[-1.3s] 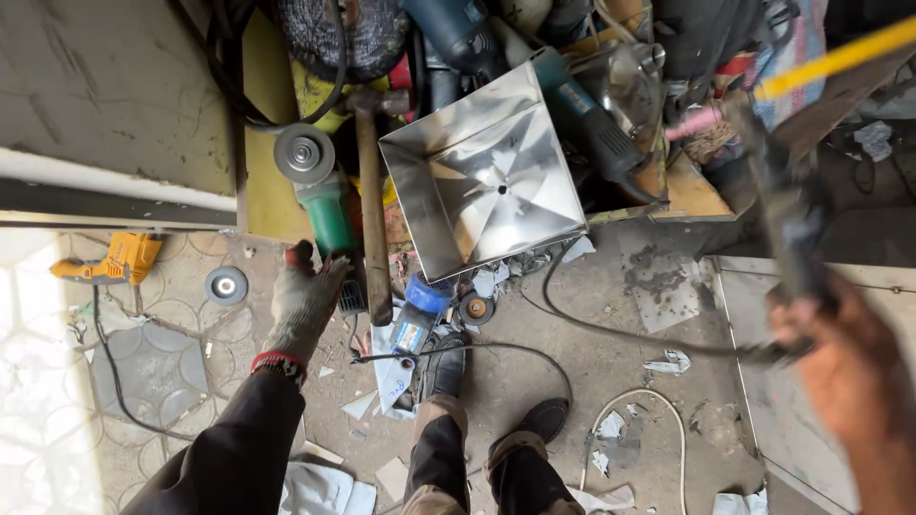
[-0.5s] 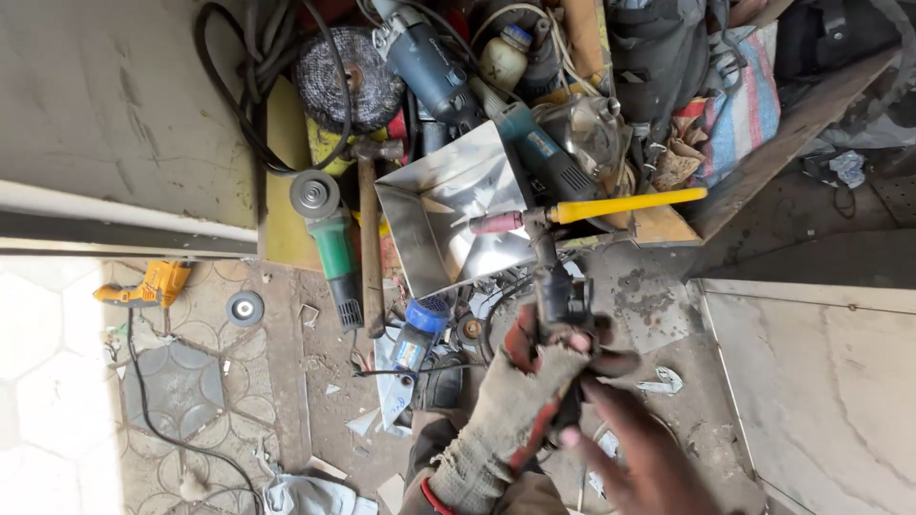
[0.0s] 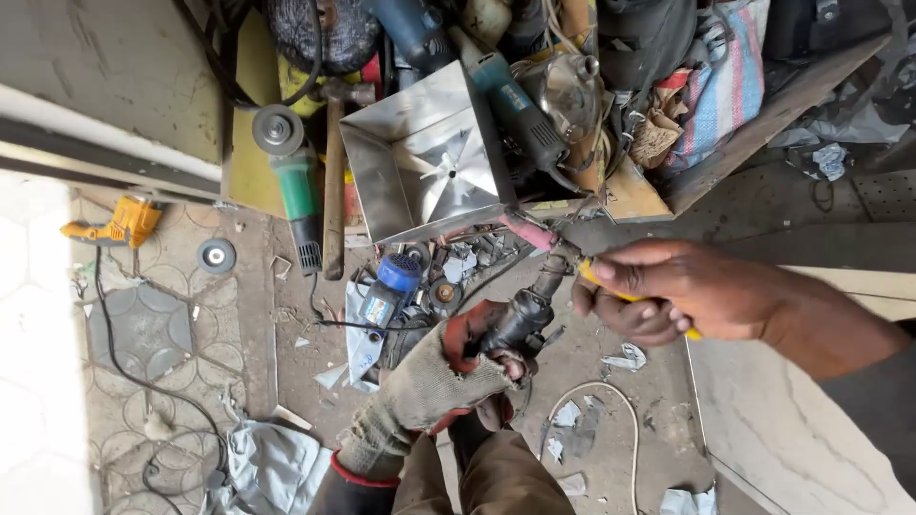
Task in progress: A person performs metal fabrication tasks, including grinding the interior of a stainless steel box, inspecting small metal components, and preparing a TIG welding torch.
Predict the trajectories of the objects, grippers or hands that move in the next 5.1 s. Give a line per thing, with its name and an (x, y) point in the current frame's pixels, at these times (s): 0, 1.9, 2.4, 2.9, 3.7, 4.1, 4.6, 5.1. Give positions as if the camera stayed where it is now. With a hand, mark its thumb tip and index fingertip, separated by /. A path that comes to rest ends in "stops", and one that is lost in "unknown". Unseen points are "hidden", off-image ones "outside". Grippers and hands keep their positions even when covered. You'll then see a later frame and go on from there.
TIG welding torch with pink nozzle: (532, 303) (392, 269) (416, 250) (437, 150) (426, 164) (417, 183) stops
long yellow torch back cap: (630, 293) (393, 166) stops
thin tungsten electrode: (495, 212) hidden (390, 165) (458, 144) (412, 156) (398, 182) (420, 186) (401, 185)
small copper collet: hidden hidden hidden (464, 150) (416, 162) (406, 190) (428, 194) (416, 194)
left hand: (522, 366)/(528, 321) (313, 273)/(331, 251) (382, 235)/(376, 235) (393, 131)/(396, 136) (364, 153)/(368, 128) (370, 155)/(389, 153) (359, 152)/(378, 136) (376, 185)/(395, 180)
right hand: (596, 272)/(590, 313) (376, 155)/(365, 159) (412, 169)/(408, 165) (474, 150)/(464, 143) (418, 171)/(416, 156) (410, 160)/(393, 193) (422, 212)/(433, 212) (411, 209)/(420, 205)

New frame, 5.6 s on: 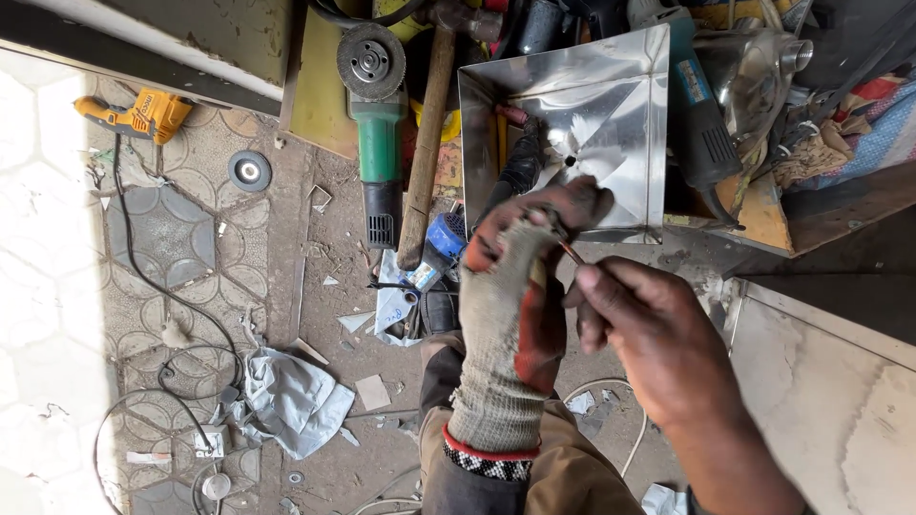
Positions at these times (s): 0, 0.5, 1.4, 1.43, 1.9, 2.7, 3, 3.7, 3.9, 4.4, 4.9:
green angle grinder: (376, 143) (376, 143) (376, 143) (376, 143) (376, 143) (331, 263) (335, 348) (336, 365) (343, 370) (423, 408) (424, 412)
thin tungsten electrode: (561, 243) (473, 256) (475, 260) (474, 259) (540, 262) (485, 352) hidden hidden hidden (440, 376) (446, 382)
small copper collet: (574, 256) (578, 187) hidden hidden hidden hidden hidden hidden hidden hidden hidden
left hand: (559, 221)/(583, 213) (443, 203)/(448, 189) (454, 246)/(456, 221) (462, 251)/(460, 224) (364, 182)/(319, 172) (336, 278)/(362, 265) (338, 354)/(351, 323) (332, 387)/(348, 348) (358, 392)/(332, 366) (435, 438)/(390, 399) (438, 442)/(394, 405)
right hand: (593, 278)/(579, 307) (577, 202)/(563, 208) (514, 257)/(508, 230) (503, 265)/(498, 236) (540, 286)/(522, 278) (484, 364)/(477, 380) (460, 409)/(477, 400) (419, 441)/(441, 421) (432, 413)/(445, 406) (451, 380)/(447, 373) (454, 386)/(449, 379)

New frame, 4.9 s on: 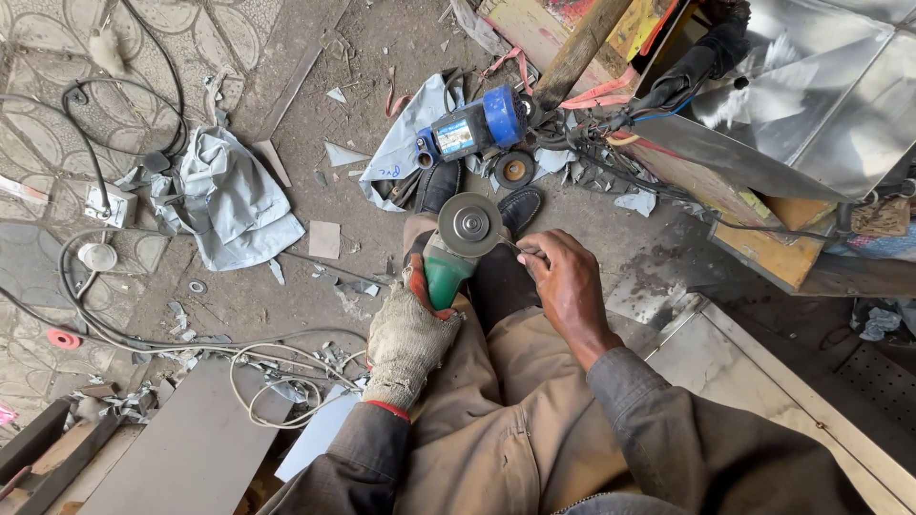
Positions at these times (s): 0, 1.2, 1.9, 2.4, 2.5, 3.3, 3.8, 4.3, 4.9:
thin tungsten electrode: (514, 248) (503, 245) (502, 246) (499, 247) (506, 247) (497, 246) stops
right hand: (521, 256)/(520, 246) (523, 264)/(509, 254) (515, 262)/(508, 256) (515, 265)/(508, 260) (515, 263)/(513, 254) (511, 263)/(503, 259) (512, 261)/(502, 262) (514, 258)/(514, 255) (513, 263)/(506, 260)

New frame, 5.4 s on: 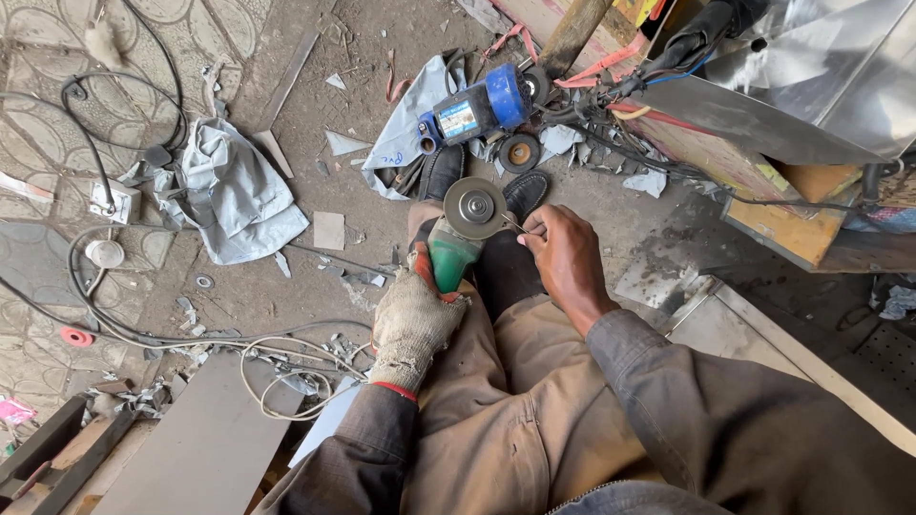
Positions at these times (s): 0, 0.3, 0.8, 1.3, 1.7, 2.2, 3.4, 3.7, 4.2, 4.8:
left hand: (469, 306)/(421, 245) (468, 302)/(425, 245) (474, 303)/(423, 248) (467, 303)/(414, 239) (466, 298)/(419, 246) (461, 288)/(421, 237) (462, 281)/(420, 228) (460, 279)/(421, 228) (462, 281)/(424, 231) (468, 286)/(424, 233)

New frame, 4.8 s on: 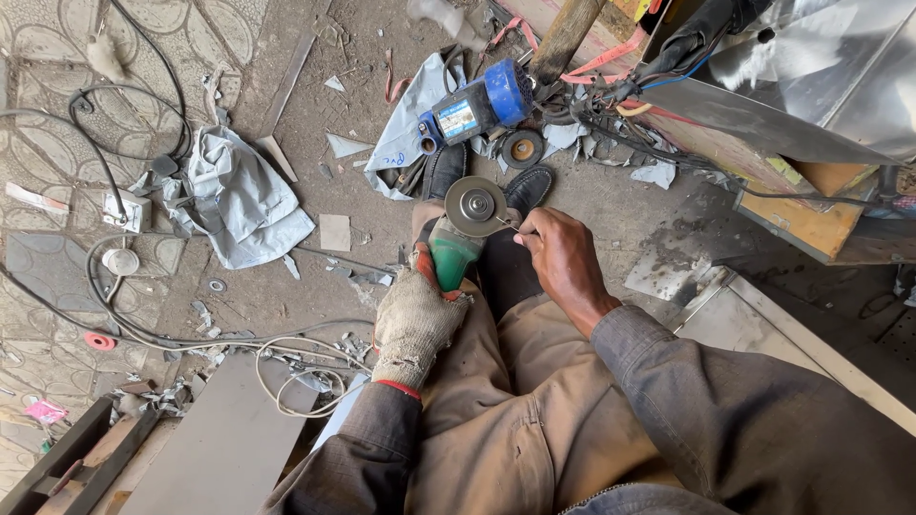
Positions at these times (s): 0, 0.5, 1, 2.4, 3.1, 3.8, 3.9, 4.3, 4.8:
right hand: (519, 238)/(524, 240) (517, 240)/(520, 242) (529, 241)/(534, 220) (519, 236)/(525, 229) (528, 249)/(539, 229) (515, 246)/(518, 240) stops

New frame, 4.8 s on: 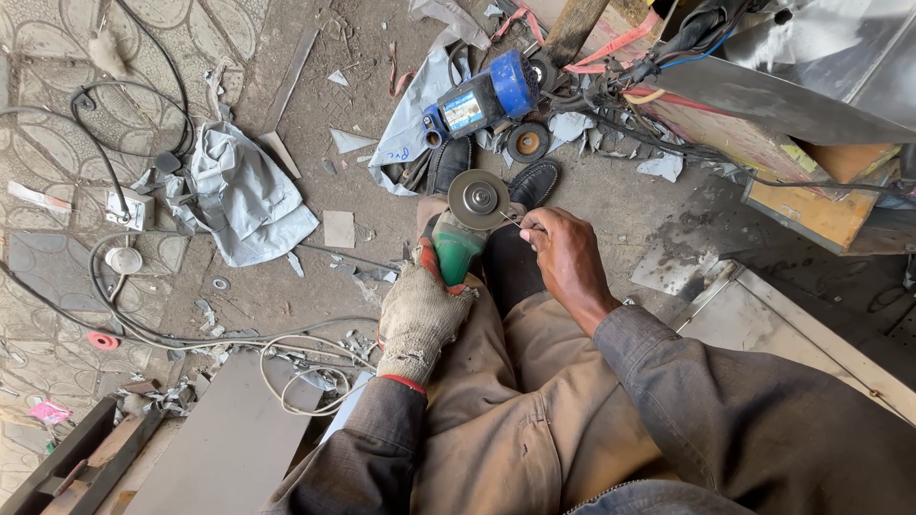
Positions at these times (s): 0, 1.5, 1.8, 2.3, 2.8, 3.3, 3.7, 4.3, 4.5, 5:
green angle grinder: (458, 248) (459, 246) (459, 245) (438, 221) (384, 134) (435, 106) outside outside outside outside
thin tungsten electrode: (511, 219) (514, 215) (511, 216) (517, 227) (484, 200) (554, 187) (587, 233) (640, 207) (725, 171) outside
left hand: (467, 288)/(415, 236) (469, 286)/(424, 236) (463, 283)/(421, 233) (451, 263)/(426, 231) (405, 149)/(422, 142) (454, 113)/(436, 114) outside outside outside outside
right hand: (522, 233)/(521, 233) (525, 230)/(526, 222) (525, 231)/(521, 228) (529, 242)/(531, 227) (476, 249)/(474, 217) (515, 247)/(539, 208) (599, 254)/(604, 234) (655, 242)/(640, 223) (733, 209)/(724, 178) outside

